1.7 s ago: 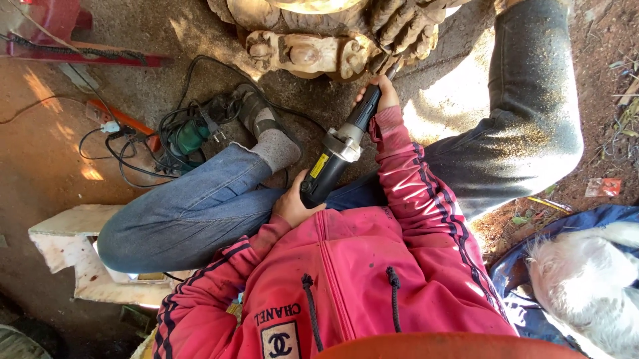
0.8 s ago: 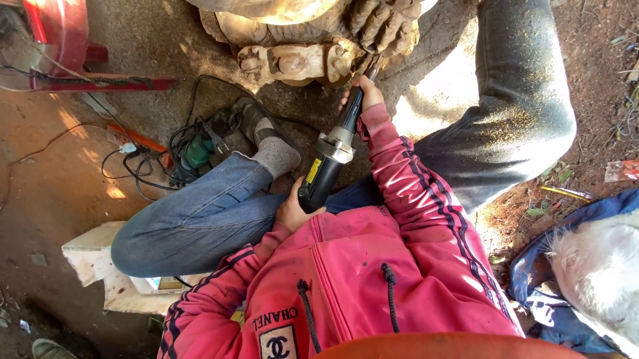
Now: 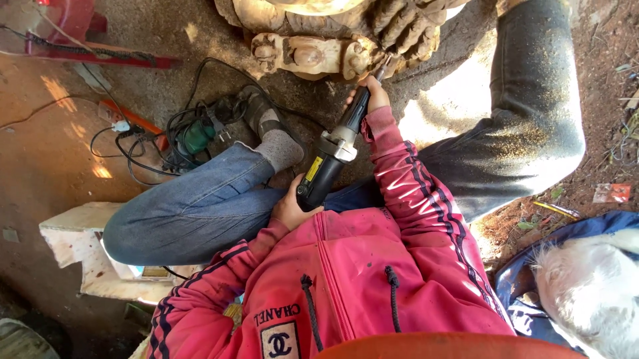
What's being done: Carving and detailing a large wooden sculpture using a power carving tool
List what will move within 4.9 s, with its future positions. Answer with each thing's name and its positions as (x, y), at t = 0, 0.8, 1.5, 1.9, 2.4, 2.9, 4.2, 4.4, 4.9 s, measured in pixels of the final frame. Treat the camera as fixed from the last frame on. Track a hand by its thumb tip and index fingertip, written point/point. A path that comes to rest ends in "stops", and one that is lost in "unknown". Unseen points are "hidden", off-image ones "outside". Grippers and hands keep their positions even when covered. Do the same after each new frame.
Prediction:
black electric die grinder: (338, 147) (340, 144) (344, 141) (344, 138) (348, 139) (346, 139) (346, 142) (349, 143) (353, 143)
left hand: (323, 208)/(305, 173) (327, 205)/(308, 172) (332, 203)/(315, 169) (332, 201)/(315, 166) (335, 200)/(317, 166) (334, 200)/(317, 166) (332, 204)/(316, 171) (336, 204)/(320, 172) (338, 206)/(324, 172)
right hand: (361, 80)/(358, 86) (361, 76)/(358, 82) (365, 71)/(362, 78) (368, 68)/(364, 75) (368, 69)/(366, 75) (367, 68)/(363, 74) (369, 72)/(367, 78) (372, 73)/(370, 81) (377, 75)/(375, 82)

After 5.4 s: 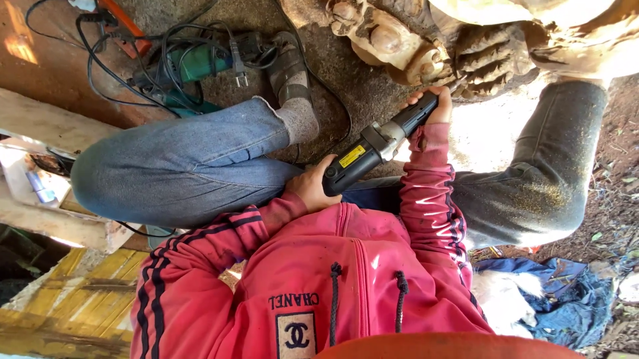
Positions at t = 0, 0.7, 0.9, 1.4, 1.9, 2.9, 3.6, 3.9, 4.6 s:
right hand: (435, 84)/(428, 88) (439, 86)/(434, 91) (440, 88)/(435, 93) (435, 81)/(430, 86) (426, 78)/(421, 84) (432, 71)/(421, 76) (435, 66)/(423, 73) (434, 63)/(424, 70) (428, 67)/(419, 73)

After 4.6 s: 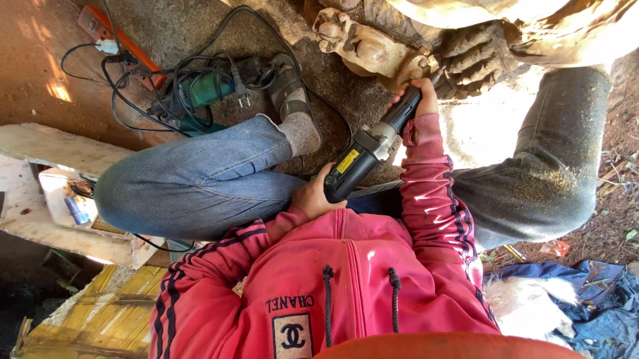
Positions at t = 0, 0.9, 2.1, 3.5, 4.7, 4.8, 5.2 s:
left hand: (347, 204)/(335, 162) (347, 205)/(336, 165) (347, 206)/(337, 167) (341, 201)/(331, 162) (331, 203)/(323, 163) stops

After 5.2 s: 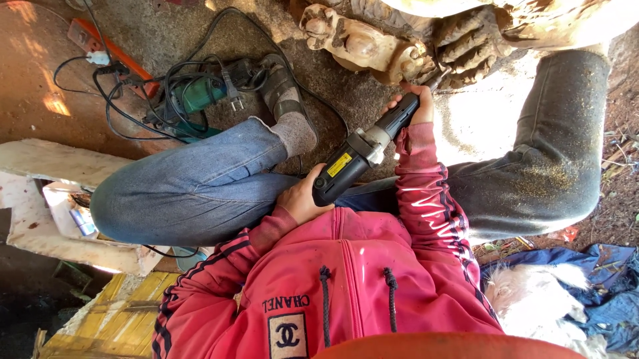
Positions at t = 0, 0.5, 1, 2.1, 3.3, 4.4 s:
right hand: (416, 84)/(403, 80) (415, 82)/(406, 83) (419, 80)/(405, 77) (407, 91)/(402, 81) (407, 90)/(401, 79) (414, 82)/(406, 67)

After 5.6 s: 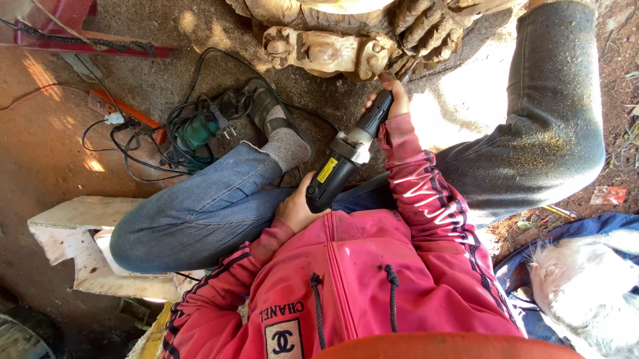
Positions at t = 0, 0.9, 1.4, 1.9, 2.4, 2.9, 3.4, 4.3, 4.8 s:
right hand: (386, 83)/(380, 72) (384, 77)/(382, 85) (383, 78)/(378, 87) (392, 74)/(389, 82) (389, 74)/(387, 82) (382, 79)/(379, 88) (385, 73)/(382, 81) (369, 77)/(364, 85) (389, 54)/(374, 64)

